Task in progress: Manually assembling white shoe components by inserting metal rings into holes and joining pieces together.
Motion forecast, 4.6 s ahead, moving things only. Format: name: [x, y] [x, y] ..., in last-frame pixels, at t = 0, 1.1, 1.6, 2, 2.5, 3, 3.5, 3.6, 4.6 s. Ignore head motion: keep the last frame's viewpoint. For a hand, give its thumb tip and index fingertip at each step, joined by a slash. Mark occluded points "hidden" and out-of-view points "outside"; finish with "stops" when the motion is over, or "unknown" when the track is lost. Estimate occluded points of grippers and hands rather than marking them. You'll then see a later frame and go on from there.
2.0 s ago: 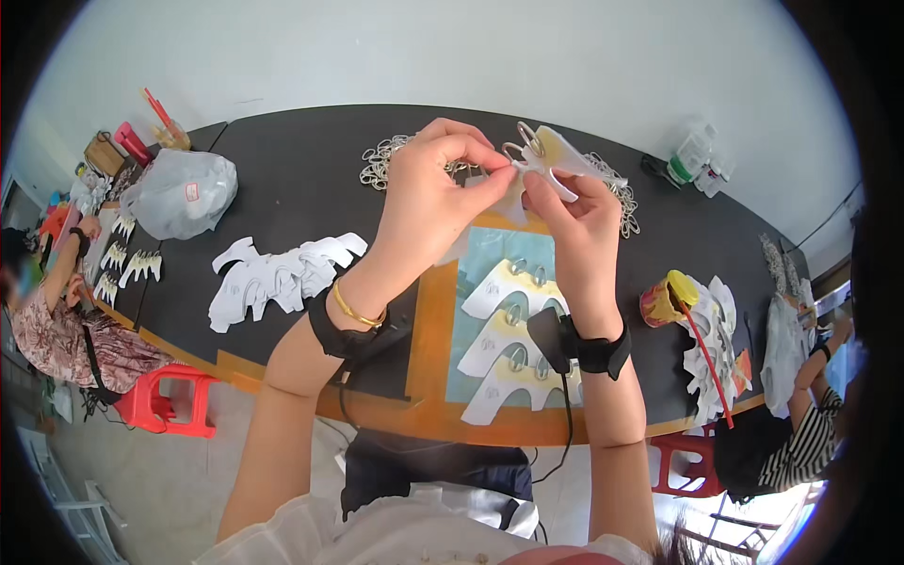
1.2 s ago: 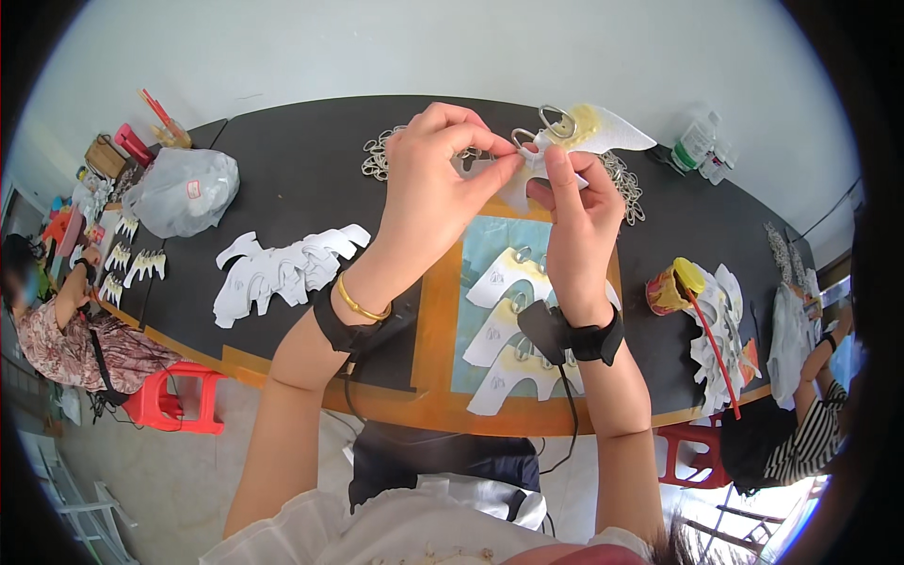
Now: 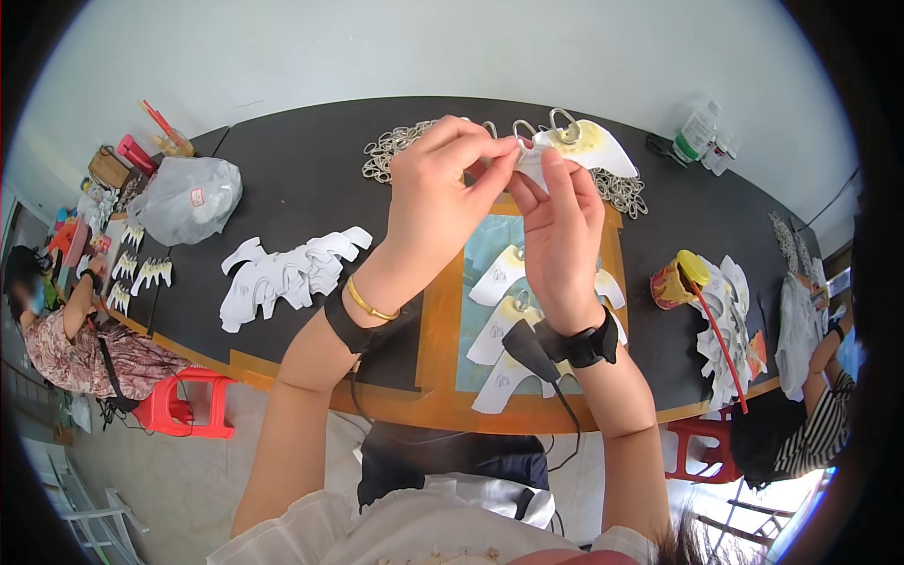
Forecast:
white shoe piece with metal rings: [531, 164] [537, 167] [537, 170] [534, 175] [539, 187] [517, 193] [501, 197] [499, 199] [501, 212]
left hand: [507, 152]/[510, 139] [518, 163]/[508, 161] [523, 167]/[506, 170] [517, 175]/[463, 151] [529, 179]/[511, 163] [502, 155]/[507, 151] [502, 162]/[502, 154] [502, 163]/[503, 157] [512, 179]/[519, 166]
right hand: [561, 156]/[539, 155] [568, 142]/[549, 151] [568, 141]/[556, 161] [558, 141]/[548, 162] [547, 143]/[558, 132] [591, 155]/[549, 116] [536, 190]/[539, 180] [534, 193]/[538, 183] [539, 196]/[538, 190]

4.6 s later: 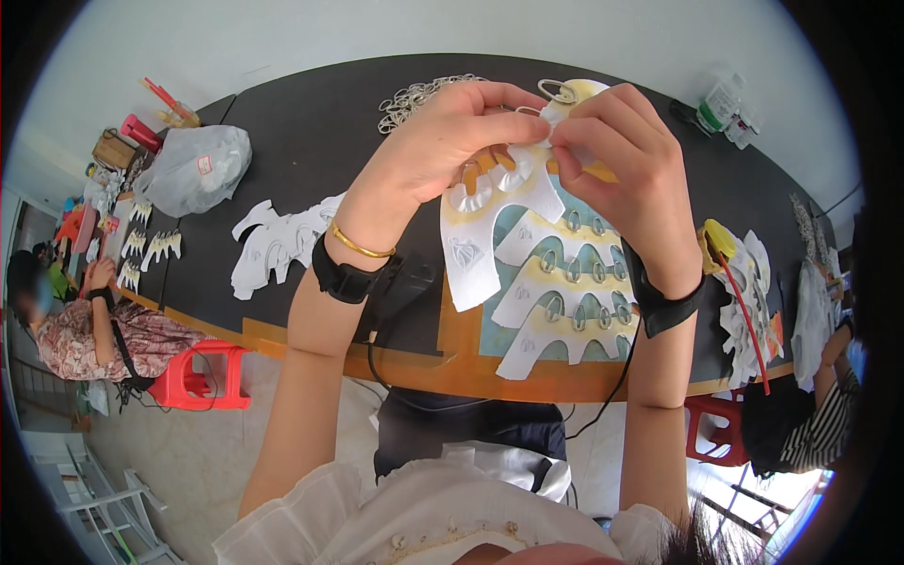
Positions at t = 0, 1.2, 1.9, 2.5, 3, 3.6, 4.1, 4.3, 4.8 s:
white shoe piece with metal rings: [531, 164] [569, 129] [544, 131] [544, 135] [544, 134] [549, 136] [547, 135] [545, 138] [558, 151]
right hand: [572, 148]/[573, 140] [600, 96]/[627, 42] [560, 124]/[552, 59] [564, 118]/[575, 53] [560, 132]/[557, 52] [567, 126]/[571, 51] [559, 126]/[556, 58] [561, 124]/[552, 68] [578, 115]/[615, 32]

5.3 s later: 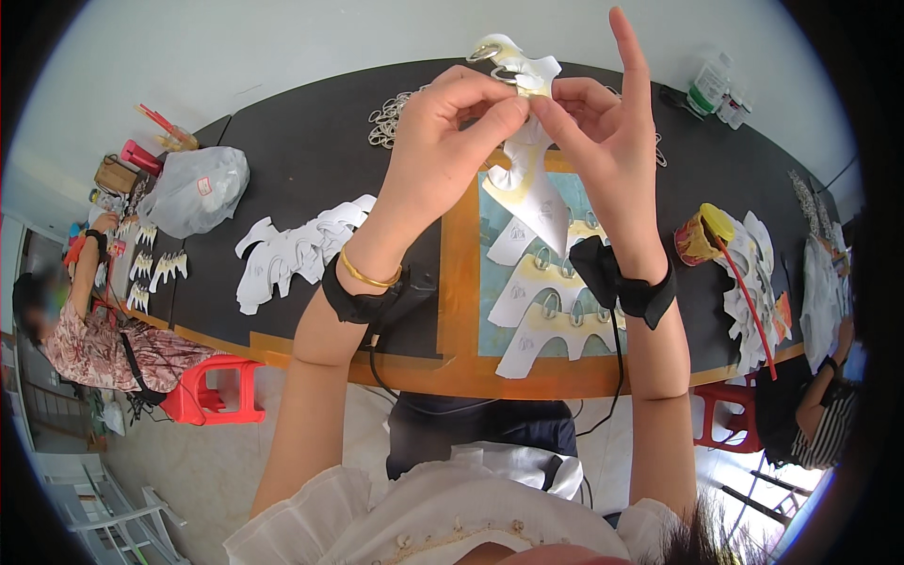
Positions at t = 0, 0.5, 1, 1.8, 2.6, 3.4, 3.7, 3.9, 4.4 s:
white shoe piece with metal rings: [528, 138] [535, 132] [535, 140] [564, 127] [550, 113] [519, 407] [528, 420] [530, 418] [526, 425]
left hand: [518, 107]/[518, 110] [533, 116]/[528, 126] [524, 100]/[525, 116] [532, 137]/[534, 121] [497, 98]/[497, 74] [498, 399]/[503, 367] [506, 410]/[513, 388] [512, 413]/[520, 396] [510, 409]/[526, 378]
right hand: [540, 102]/[609, 25] [544, 106]/[615, 29] [544, 103]/[605, 33] [569, 95]/[639, 45] [572, 92]/[639, 32] [546, 401]/[583, 319] [534, 386]/[533, 386] [539, 385]/[538, 388] [545, 391]/[526, 387]

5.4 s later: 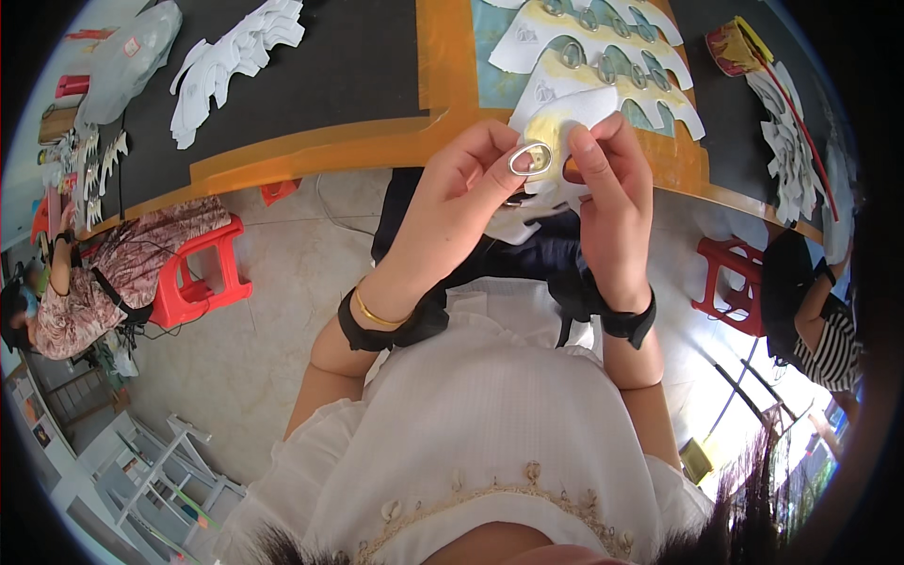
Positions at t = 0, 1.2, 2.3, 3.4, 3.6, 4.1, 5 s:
white shoe piece with metal rings: [551, 172] [526, 140] [524, 136] [524, 134] [529, 139] stops
left hand: [528, 155]/[537, 164] [504, 136]/[510, 134] [509, 127]/[504, 127] [516, 126]/[513, 122] [513, 126]/[520, 126] [523, 136]/[521, 123] [517, 135]/[514, 137]
right hand: [571, 134]/[572, 149] [532, 150]/[545, 141] [539, 136]/[545, 126] [544, 135]/[550, 119] [538, 146]/[553, 126] [549, 139]/[560, 126] [545, 142]/[555, 135]

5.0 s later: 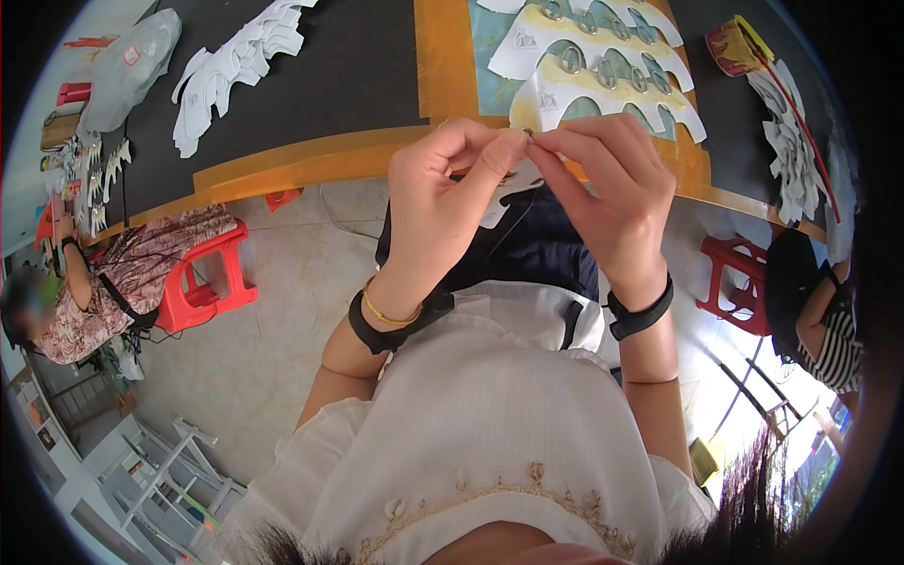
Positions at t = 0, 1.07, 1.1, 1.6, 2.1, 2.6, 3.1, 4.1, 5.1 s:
white shoe piece with metal rings: [525, 150] [537, 153] [537, 153] [541, 162] [544, 163] [543, 152] [538, 153] [554, 175] [545, 152]
left hand: [517, 143]/[515, 144] [526, 149]/[524, 146] [528, 150]/[526, 146] [530, 168]/[529, 145] [538, 175]/[530, 158] [533, 154]/[525, 145] [534, 162]/[524, 153] [547, 179]/[530, 173] [538, 155]/[519, 152]
right hand: [546, 150]/[555, 143] [557, 156]/[564, 149] [558, 157]/[565, 149] [563, 153]/[569, 145] [555, 164]/[566, 161] [540, 169]/[560, 159] [553, 158]/[563, 152] [563, 171]/[605, 158] [548, 164]/[552, 164]

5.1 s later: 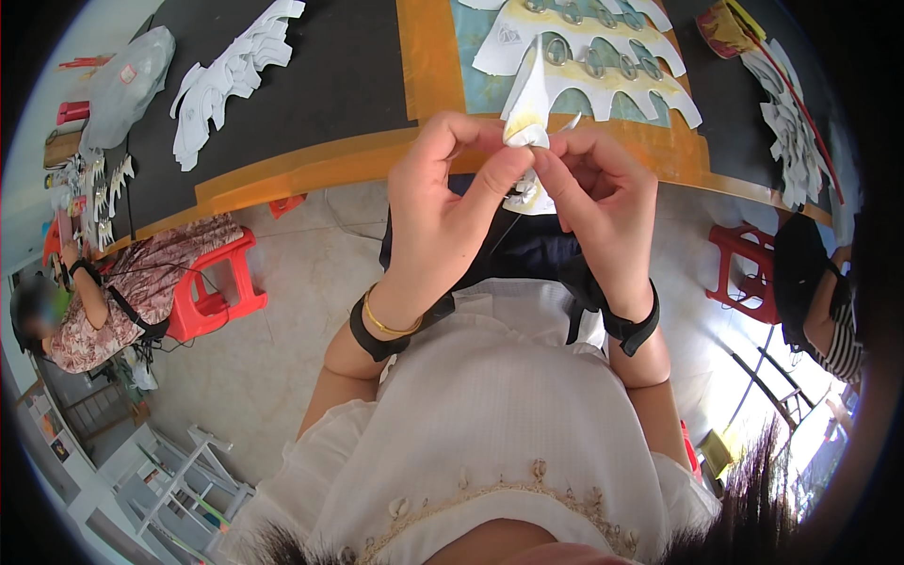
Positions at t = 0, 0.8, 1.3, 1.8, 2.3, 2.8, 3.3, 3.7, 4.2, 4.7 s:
white shoe piece with metal rings: [531, 147] [539, 143] [533, 142] [534, 141] [546, 144] [564, 168] [545, 147] [544, 150] [538, 145] [548, 160]
left hand: [523, 150]/[505, 148] [529, 136]/[506, 132] [524, 113]/[500, 117] [525, 115]/[501, 117] [523, 139]/[503, 133] [525, 138]/[547, 164] [532, 135]/[528, 137] [539, 152]/[525, 150] [528, 149]/[516, 141] [537, 164]/[516, 156]
right hand: [535, 159]/[539, 159] [538, 150]/[536, 163] [541, 144]/[544, 159] [534, 142]/[544, 145] [541, 165]/[548, 157] [540, 203]/[566, 192] [544, 182]/[615, 140] [526, 161]/[571, 147] [538, 134]/[550, 139] [556, 146]/[589, 102]

